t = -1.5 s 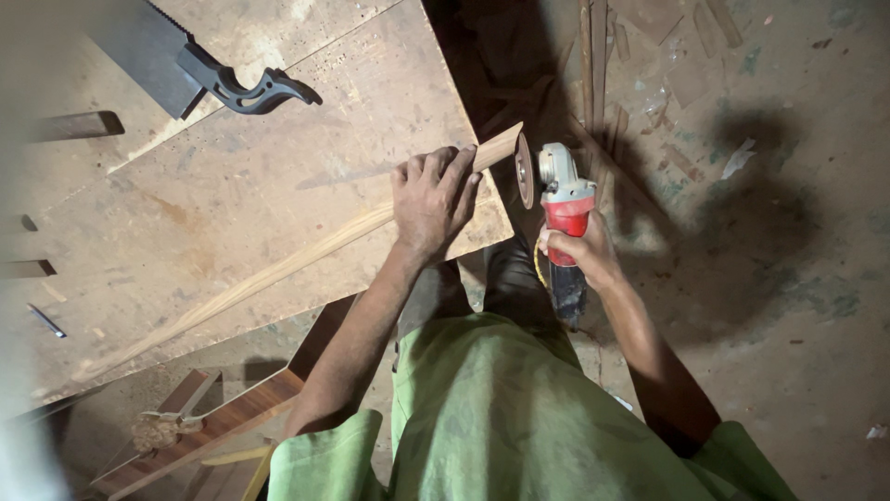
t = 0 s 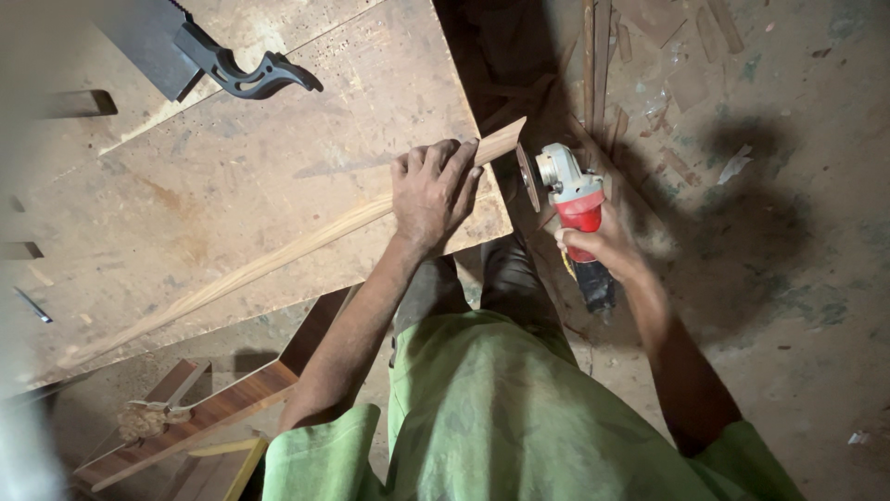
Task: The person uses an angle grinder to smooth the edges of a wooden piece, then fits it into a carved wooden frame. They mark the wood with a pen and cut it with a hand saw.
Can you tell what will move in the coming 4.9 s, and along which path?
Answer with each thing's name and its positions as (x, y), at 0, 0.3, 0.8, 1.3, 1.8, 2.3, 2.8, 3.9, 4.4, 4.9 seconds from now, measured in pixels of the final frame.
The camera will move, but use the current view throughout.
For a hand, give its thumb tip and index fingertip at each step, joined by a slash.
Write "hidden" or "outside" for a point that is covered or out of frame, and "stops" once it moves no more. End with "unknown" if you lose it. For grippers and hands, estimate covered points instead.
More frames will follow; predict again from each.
red angle grinder: (580, 221) (584, 220) (589, 220) (614, 234) (562, 266) (692, 482) outside (674, 480) (567, 404) (560, 398)
long thin wooden strip: (295, 250) (294, 251) (294, 253) (174, 301) (78, 395) (78, 395) hidden hidden hidden hidden
left hand: (477, 171)/(471, 139) (477, 171)/(470, 139) (477, 170)/(471, 138) (339, 203)/(328, 178) (466, 349)/(478, 297) (517, 448)/(568, 376) outside (666, 460)/(684, 466) (567, 390)/(578, 393) (566, 390)/(584, 393)
right hand: (561, 236)/(565, 206) (568, 235)/(567, 210) (571, 235)/(567, 205) (592, 242)/(593, 221) (532, 265)/(540, 244) (668, 480)/(686, 439) outside (594, 460)/(587, 451) (587, 448)/(581, 438) (574, 425)/(572, 419)

